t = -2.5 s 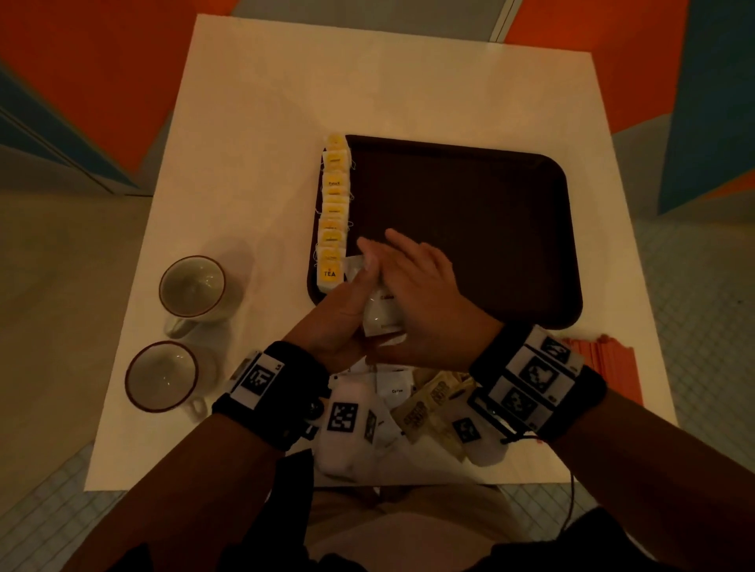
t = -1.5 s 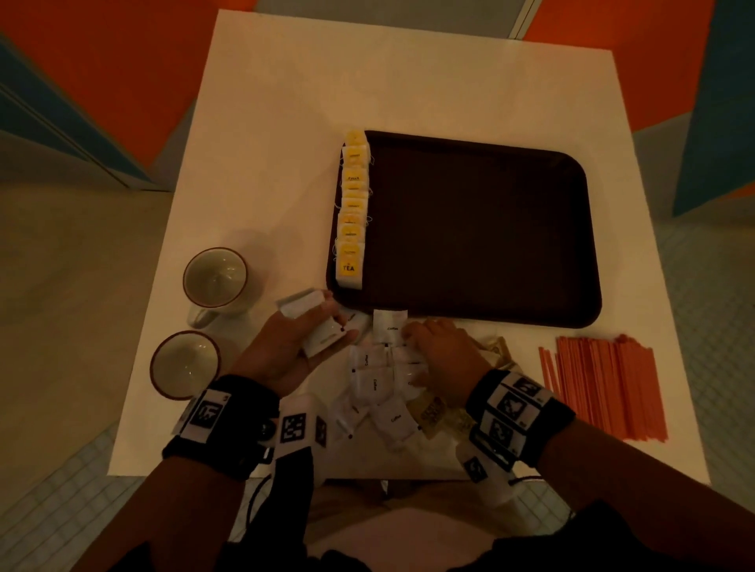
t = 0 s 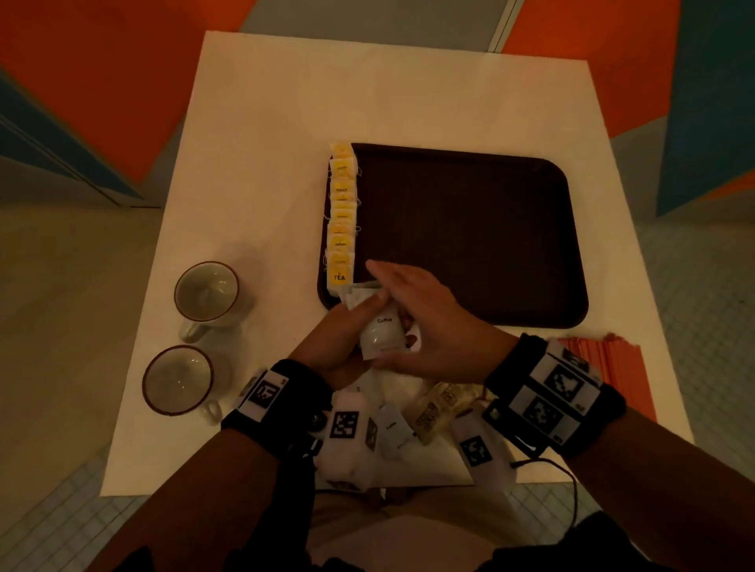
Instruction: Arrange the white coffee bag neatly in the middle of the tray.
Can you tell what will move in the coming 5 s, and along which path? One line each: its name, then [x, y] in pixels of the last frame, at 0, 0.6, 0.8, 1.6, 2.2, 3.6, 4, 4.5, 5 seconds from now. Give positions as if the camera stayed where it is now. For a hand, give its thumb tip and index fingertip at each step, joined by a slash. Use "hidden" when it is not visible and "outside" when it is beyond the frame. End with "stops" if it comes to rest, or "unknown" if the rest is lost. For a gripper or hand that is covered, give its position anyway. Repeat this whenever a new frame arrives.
first bunch of white coffee packets: [377, 323] [380, 290] [386, 251] [406, 154] [396, 162] [403, 183] stops
left hand: [389, 289]/[405, 286] [406, 302]/[418, 285] [406, 261]/[423, 245] [409, 158]/[400, 153] [399, 166]/[388, 146] [389, 167]/[359, 148] [383, 147]/[362, 128] [392, 163]/[371, 139] [401, 170]/[376, 143]
right hand: [369, 356]/[366, 263] [371, 330]/[364, 268] [379, 290]/[390, 206] [420, 152]/[403, 150] [407, 160]/[396, 167] [407, 177]/[418, 156] [406, 178]/[411, 155] [405, 176]/[405, 155] [413, 191]/[420, 169]

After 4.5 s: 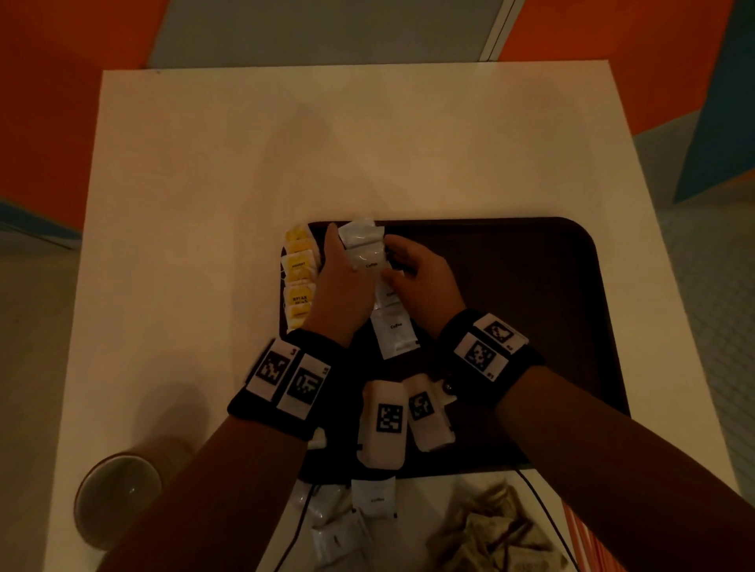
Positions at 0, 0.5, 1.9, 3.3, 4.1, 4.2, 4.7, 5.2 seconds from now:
second bunch of white coffee packets: [348, 520] [348, 520] [348, 520] [348, 520] [348, 520] [348, 520] [348, 520] [345, 559]
left hand: [365, 262]/[335, 224] [378, 273]/[343, 230] [359, 321]/[334, 281] [356, 267]/[324, 226] [362, 350]/[337, 292] [352, 375]/[350, 312] outside/[292, 570] [322, 569]/outside
right hand: [385, 268]/[382, 236] [398, 286]/[405, 249] [390, 335]/[386, 300] [398, 281]/[385, 244] [407, 343]/[401, 305] [423, 349]/[413, 313] [397, 511]/[407, 478] [390, 506]/[405, 484]

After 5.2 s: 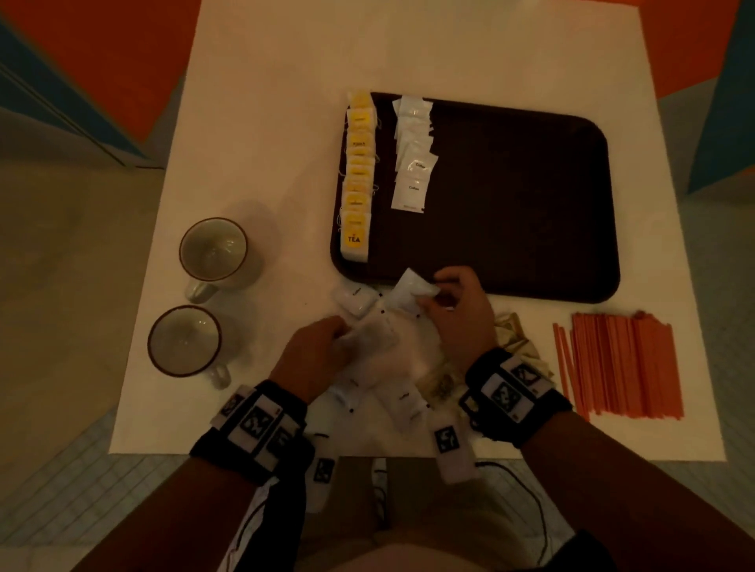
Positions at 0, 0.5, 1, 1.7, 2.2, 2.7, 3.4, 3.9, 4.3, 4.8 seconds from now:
second bunch of white coffee packets: [375, 342] [372, 280] [408, 272] [401, 258] [351, 296] [367, 367] [360, 309] [369, 316] [359, 320] [364, 306]
left hand: [356, 347]/[348, 349] [363, 287]/[379, 276] [394, 255]/[395, 228] [410, 239]/[423, 213] [377, 281]/[389, 257] [363, 394]/[345, 355] [350, 308]/[336, 274] [357, 312]/[349, 303] [349, 332]/[348, 316] [342, 311]/[342, 313]
right hand: [419, 296]/[433, 279] [459, 282]/[457, 275] [415, 281]/[415, 272] [416, 254]/[416, 249] [388, 272]/[393, 251] [388, 403]/[382, 370] [380, 359]/[370, 348] [382, 341]/[377, 331] [372, 334]/[369, 327] [379, 304]/[377, 299]

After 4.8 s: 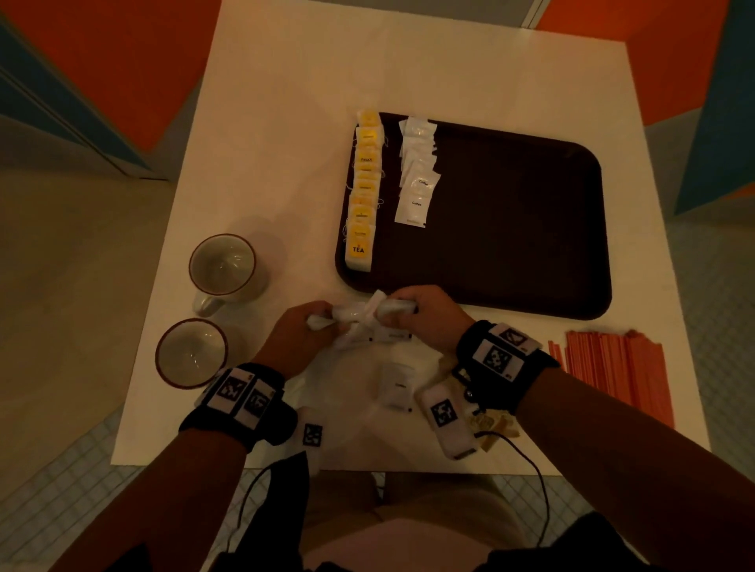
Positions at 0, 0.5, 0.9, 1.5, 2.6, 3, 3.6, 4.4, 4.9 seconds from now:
second bunch of white coffee packets: [366, 318] [375, 294] [378, 282] [383, 288] [370, 308] [378, 303] [397, 296] [402, 241] [409, 236]
left hand: [343, 323]/[344, 325] [338, 256]/[381, 266] [345, 256]/[358, 245] [372, 261]/[384, 241] [359, 267]/[399, 270] [400, 276]/[399, 251] [408, 241]/[425, 248] [415, 259]/[418, 237] [413, 231]/[422, 211]
right hand: [380, 316]/[377, 311] [390, 295]/[380, 286] [409, 273]/[401, 261] [400, 259]/[395, 254] [381, 287]/[370, 279] [368, 354]/[358, 260] [381, 310]/[379, 256] [393, 276]/[385, 208] [427, 228]/[431, 201]

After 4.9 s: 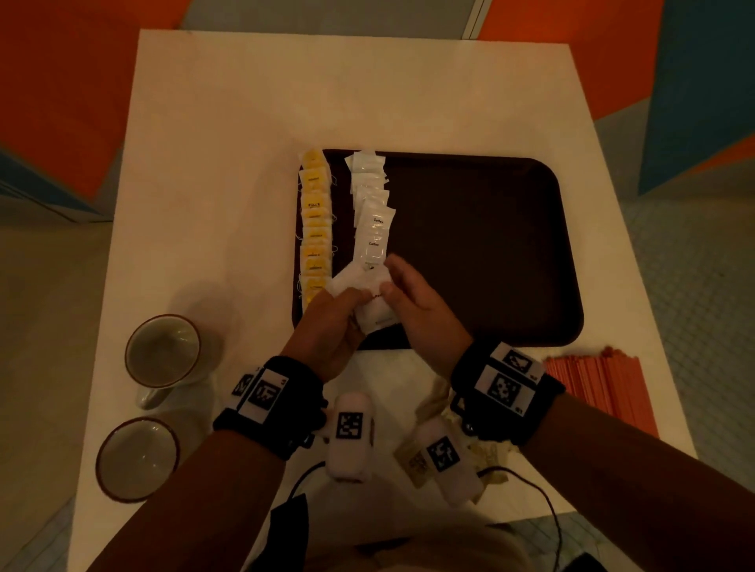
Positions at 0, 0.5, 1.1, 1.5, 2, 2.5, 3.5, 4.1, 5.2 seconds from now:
left hand: [370, 289]/[377, 265] [373, 272]/[376, 252] [370, 253]/[369, 240] [361, 280]/[362, 251] [373, 322]/[377, 270] [373, 299]/[371, 253] [365, 266]/[355, 226] [363, 291]/[374, 275] [370, 296]/[365, 264]
right hand: [383, 286]/[385, 251] [391, 279]/[384, 252] [379, 265]/[374, 255] [400, 286]/[406, 261] [397, 295]/[398, 291] [392, 283]/[393, 267] [389, 269]/[383, 244] [383, 289]/[391, 278] [377, 316]/[382, 287]

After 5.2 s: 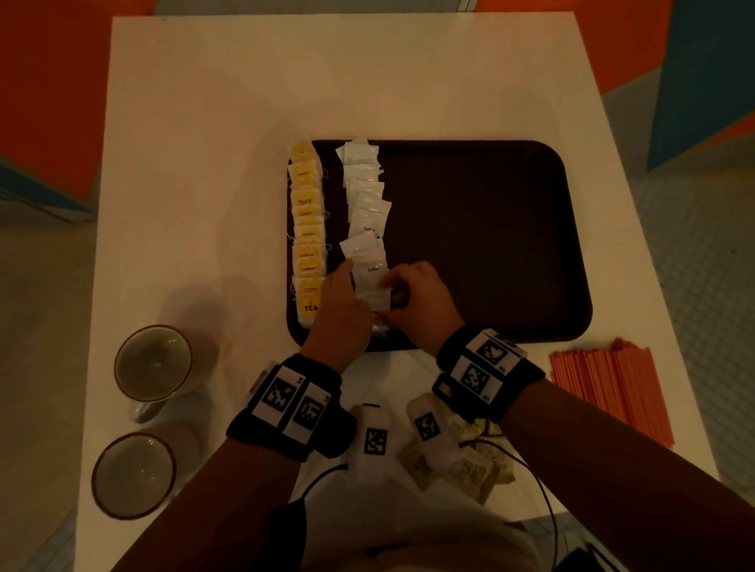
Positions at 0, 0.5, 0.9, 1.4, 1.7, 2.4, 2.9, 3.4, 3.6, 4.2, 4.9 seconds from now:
left hand: [367, 298]/[361, 261] [365, 305]/[353, 259] [366, 303]/[345, 258] [369, 282]/[358, 243] [365, 291]/[364, 245] [362, 307]/[363, 253] [362, 299]/[359, 247] unknown
right hand: [376, 316]/[380, 286] [385, 275]/[373, 251] [388, 283]/[379, 258] [396, 282]/[387, 263] [397, 288]/[388, 267] [382, 322]/[387, 297] [386, 302]/[386, 295] unknown

